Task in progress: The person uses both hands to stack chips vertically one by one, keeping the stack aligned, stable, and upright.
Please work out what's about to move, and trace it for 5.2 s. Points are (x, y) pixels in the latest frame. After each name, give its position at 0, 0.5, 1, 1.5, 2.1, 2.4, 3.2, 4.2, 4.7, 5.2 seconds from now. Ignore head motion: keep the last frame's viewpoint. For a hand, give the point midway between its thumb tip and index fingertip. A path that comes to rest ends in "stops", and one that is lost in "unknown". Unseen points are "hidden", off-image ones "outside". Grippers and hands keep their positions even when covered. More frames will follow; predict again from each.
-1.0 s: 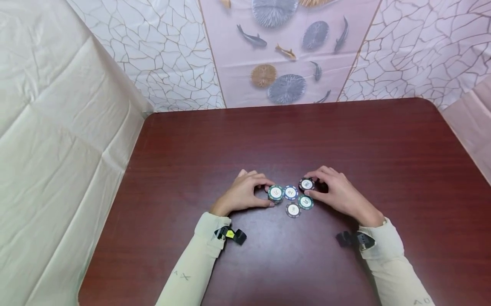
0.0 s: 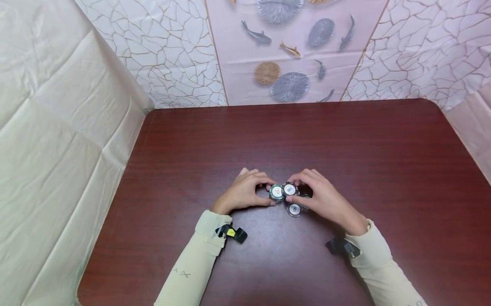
black poker chip: (290, 190) (280, 191) stops
right hand: (292, 191) (282, 192) (279, 192) (279, 191) (284, 183) (302, 180) (313, 204) (312, 203) (312, 200) (302, 199)

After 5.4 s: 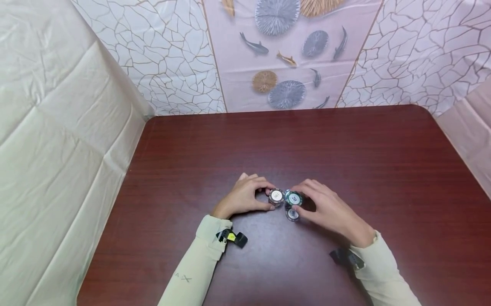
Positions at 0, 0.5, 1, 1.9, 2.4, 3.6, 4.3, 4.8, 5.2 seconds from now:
green poker chip: (294, 199) (281, 194) (277, 195) (276, 196) (276, 196) (276, 196) (276, 196) (276, 196) hidden
blue poker chip: (288, 195) (288, 195) (288, 195) (288, 195) (291, 197) (296, 198) (292, 195) (284, 195) (279, 194)
right hand: (296, 199) (284, 194) (280, 195) (294, 188) (296, 196) (298, 199) (296, 194) (288, 196) (280, 194)

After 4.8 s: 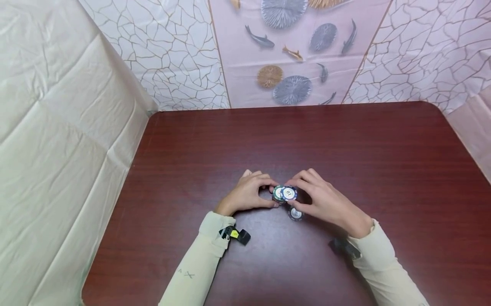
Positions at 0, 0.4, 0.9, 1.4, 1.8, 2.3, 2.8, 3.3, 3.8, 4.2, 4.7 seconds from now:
grey poker chip: (296, 213) (296, 213) (296, 213) (296, 213) (296, 213) (296, 213) (296, 213) (298, 214) (299, 209) (299, 208) (297, 203)
right hand: (292, 194) (285, 193) (282, 193) (282, 193) (288, 190) (302, 200) (300, 213) (300, 214) (305, 210) (302, 210) (299, 203)

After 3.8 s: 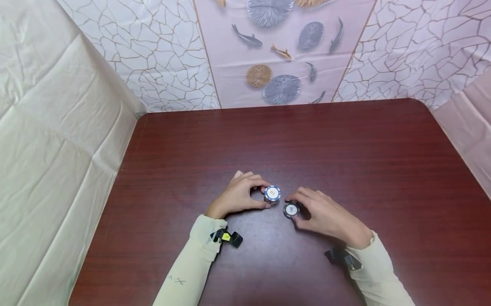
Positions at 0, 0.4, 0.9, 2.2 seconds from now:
grey poker chip: (291, 209) (291, 208) (288, 203) (273, 193)
right hand: (296, 210) (294, 210) (289, 203) (276, 191)

